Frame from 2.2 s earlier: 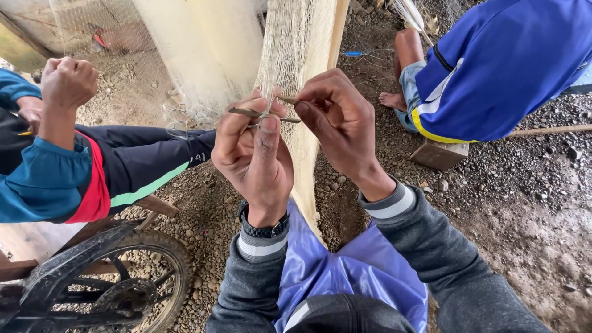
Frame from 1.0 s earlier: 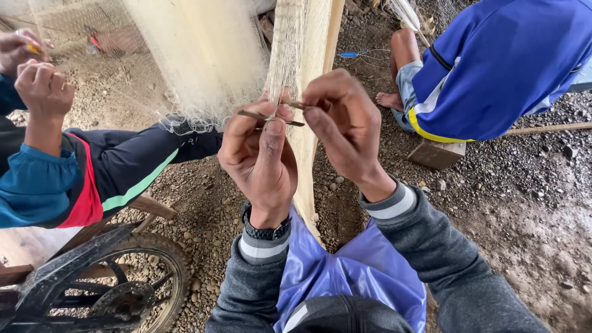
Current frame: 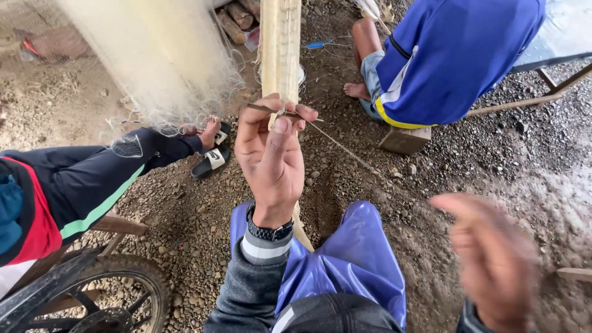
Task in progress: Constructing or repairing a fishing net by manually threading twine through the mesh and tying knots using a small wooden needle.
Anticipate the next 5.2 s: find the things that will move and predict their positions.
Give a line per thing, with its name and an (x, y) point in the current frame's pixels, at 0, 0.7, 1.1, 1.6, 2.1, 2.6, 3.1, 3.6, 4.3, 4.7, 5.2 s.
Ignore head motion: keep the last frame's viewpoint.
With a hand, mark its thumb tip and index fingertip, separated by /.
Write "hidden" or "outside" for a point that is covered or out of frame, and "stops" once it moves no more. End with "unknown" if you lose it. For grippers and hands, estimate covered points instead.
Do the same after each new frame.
wooden netting needle with twine: hidden hidden (356, 59) (286, 108) (282, 112) (285, 114) (258, 141) (501, 203) (394, 219) (399, 232) (348, 304)
flat wooden mesh gauge stick: (282, 113) (281, 131) (274, 127) (262, 131) (262, 132) (266, 135) (270, 128) (262, 115) (271, 110) (268, 109) (283, 136)
cream fishing net: (280, 56) (288, 73) (272, 58) (263, 62) (259, 60) (261, 61) (266, 61) (258, 70) (261, 65) (262, 66) (269, 76)
left hand: (282, 121)/(280, 112) (288, 141)/(286, 131) (270, 131)/(267, 122) (260, 136)/(256, 125) (258, 137)/(257, 122) (261, 138)/(259, 126) (274, 135)/(267, 123) (268, 121)/(266, 106) (276, 116)/(275, 100) (274, 117)/(273, 102) (283, 141)/(282, 136)
right hand: (465, 234)/(446, 206) (348, 265)/(334, 242) (371, 56)/(364, 44) (300, 108)/(294, 94) (291, 110)/(288, 98) (294, 113)/(287, 99) (284, 148)/(255, 114) (517, 216)/(493, 172) (374, 224)/(365, 181) (371, 230)/(365, 199) (325, 274)/(314, 259)

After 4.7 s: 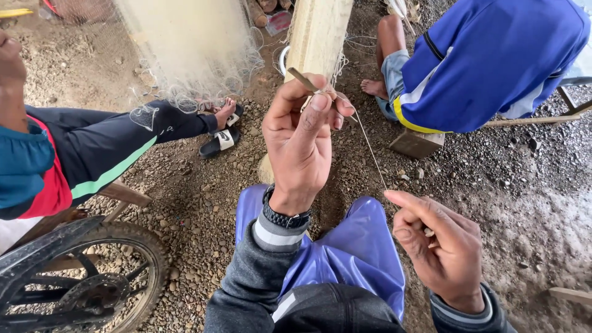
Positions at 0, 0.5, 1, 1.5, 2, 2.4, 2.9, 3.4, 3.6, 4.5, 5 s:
wooden netting needle with twine: (428, 231) (364, 296) (368, 332) (363, 226) (356, 97) (350, 93) (314, 126) (330, 125) (497, 219) (365, 312) (403, 240)
flat wooden mesh gauge stick: (316, 91) (328, 120) (326, 126) (315, 108) (317, 118) (317, 117) (323, 111) (315, 99) (312, 94) (331, 109) (303, 82)
cream fishing net: (319, 44) (324, 56) (326, 61) (315, 52) (314, 43) (315, 42) (321, 42) (322, 38) (314, 32) (324, 38) (315, 24)
left hand: (322, 99)/(322, 84) (327, 125)/(326, 120) (350, 146)/(336, 120) (310, 113)/(314, 104) (304, 117)/(308, 106) (308, 119)/(311, 111) (319, 123)/(321, 101) (313, 117)/(316, 96) (309, 103)/(313, 87) (320, 111)/(320, 109) (308, 93)/(300, 71)
right hand: (398, 226)/(396, 195) (343, 265)/(333, 249) (330, 298)/(317, 281) outside (381, 90)/(372, 78) (367, 87)/(361, 77) (364, 200)/(337, 98) (315, 124)/(326, 130) outside/(565, 269) (346, 278)/(332, 258) (431, 87)/(415, 88)

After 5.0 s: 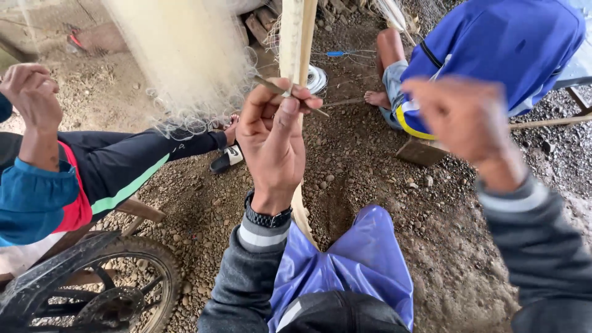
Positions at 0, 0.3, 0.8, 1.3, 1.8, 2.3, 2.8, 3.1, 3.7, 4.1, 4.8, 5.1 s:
wooden netting needle with twine: (393, 238) (413, 194) (447, 120) (314, 87) (281, 82) (292, 83) (298, 88) (306, 90) (302, 96) (299, 98) (308, 109) (299, 108)
flat wooden mesh gauge stick: (289, 95) (292, 90) (274, 101) (249, 108) (256, 116) (269, 116) (270, 118) (269, 115) (269, 117) (270, 119) (272, 123) (270, 124)
cream fishing net: (295, 46) (296, 42) (283, 48) (273, 56) (275, 56) (284, 56) (289, 55) stops
left hand: (294, 104)/(285, 86) (304, 104)/(295, 83) (271, 106)/(275, 88) (250, 117)/(249, 97) (254, 123)/(257, 104) (268, 123)/(270, 107) (271, 125)/(273, 107) (269, 123)/(271, 104) (269, 126)/(272, 105) (267, 127)/(270, 109) (271, 131)/(274, 113) (270, 131)/(272, 117)

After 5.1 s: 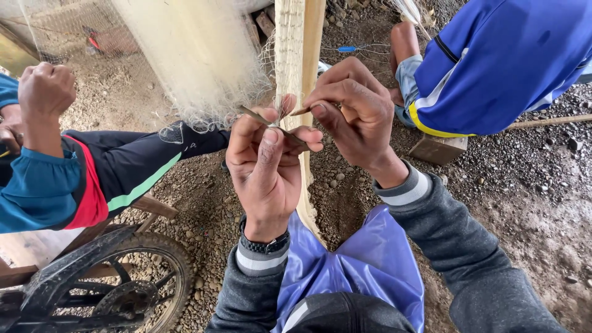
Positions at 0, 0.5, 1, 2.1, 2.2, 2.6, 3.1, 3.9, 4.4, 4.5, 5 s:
wooden netting needle with twine: (302, 111) (358, 128) hidden hidden (464, 43) hidden hidden (333, 115) (324, 111) (295, 133) (461, 217)
flat wooden mesh gauge stick: (273, 127) (278, 112) (287, 121) (281, 128) (281, 124) (271, 109) (310, 152) (290, 136) (298, 137) (302, 133) (293, 115)
cream fishing net: (291, 60) (285, 52) (285, 62) (297, 58) (297, 52) (289, 49) (325, 76) (301, 61) (305, 60) (313, 57) (311, 58)
left hand: (272, 134)/(275, 119) (280, 126)/(279, 102) (284, 130)/(289, 117) (282, 132)/(288, 132) (282, 128)/(283, 126) (267, 115)/(270, 109) (336, 167)/(326, 149) (287, 138)/(282, 132) (294, 135)/(290, 125) (302, 137)/(294, 125) (301, 119)/(293, 119)
right hand: (316, 108)/(307, 100) (352, 123)/(358, 131) (572, 247)/(530, 250) (569, 52)/(537, 45) (496, 34)/(488, 8) (421, 192)/(414, 167) outside/(349, 288) (350, 106)/(346, 99) (358, 135)/(328, 97) (344, 188)/(304, 114) (477, 221)/(458, 195)

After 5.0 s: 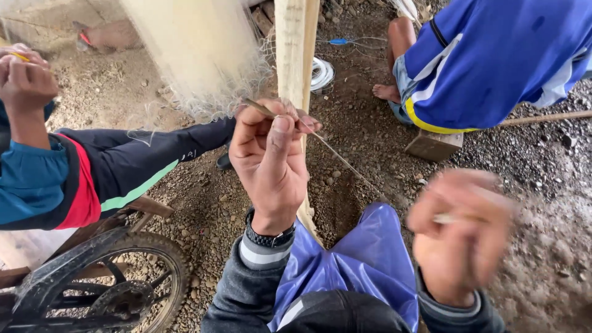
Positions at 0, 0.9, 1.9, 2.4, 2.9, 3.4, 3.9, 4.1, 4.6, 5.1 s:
wooden netting needle with twine: (449, 219) (362, 327) (311, 115) (307, 120) (310, 126) (290, 154) (467, 242) (380, 259) outside (348, 114)
flat wooden mesh gauge stick: (276, 116) (294, 143) (282, 141) (283, 143) (291, 146) (302, 143) (304, 131) (311, 133) (298, 134) (293, 137)
cream fishing net: (292, 56) (286, 76) (275, 65) (276, 65) (278, 65) (289, 62) (301, 59) (303, 61) (291, 63) (283, 60)
left hand: (284, 120)/(276, 120) (311, 164)/(296, 140) (274, 141)/(274, 135) (276, 144)/(274, 137) (282, 147)/(282, 140) (300, 144)/(293, 140) (305, 136)/(306, 131) (311, 138)/(311, 137) (323, 154)/(306, 132) (279, 138)/(287, 133)
right hand: (465, 224)/(446, 196) (341, 332)/(322, 269) (326, 107)/(327, 98) (318, 117)/(320, 106) (320, 124)/(320, 112) (331, 186)/(292, 128) (488, 190)/(488, 271) (355, 237)/(340, 206) outside/(330, 252) (368, 103)/(367, 87)

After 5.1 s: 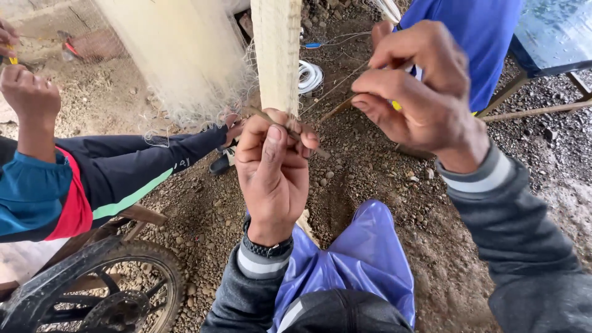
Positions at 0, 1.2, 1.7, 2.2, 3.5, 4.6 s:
wooden netting needle with twine: (340, 107) (278, 144) (527, 192) (367, 312) (486, 93) (299, 97)
flat wooden mesh gauge stick: (289, 131) (287, 124) (289, 113) (293, 121) (292, 99) (277, 119)
cream fishing net: (278, 57) (283, 54) (288, 55) (293, 66) (297, 45) (293, 46)
left hand: (276, 132)/(283, 127) (289, 137)/(288, 123) (283, 117)/(291, 110) (290, 127)/(299, 128) (293, 109)/(294, 97) (282, 127)/(273, 115)
right hand: (359, 96)/(357, 81) (289, 154)/(278, 118) (587, 231)/(547, 187) (352, 275)/(334, 259) (479, 34)/(454, 39) (311, 87)/(321, 91)

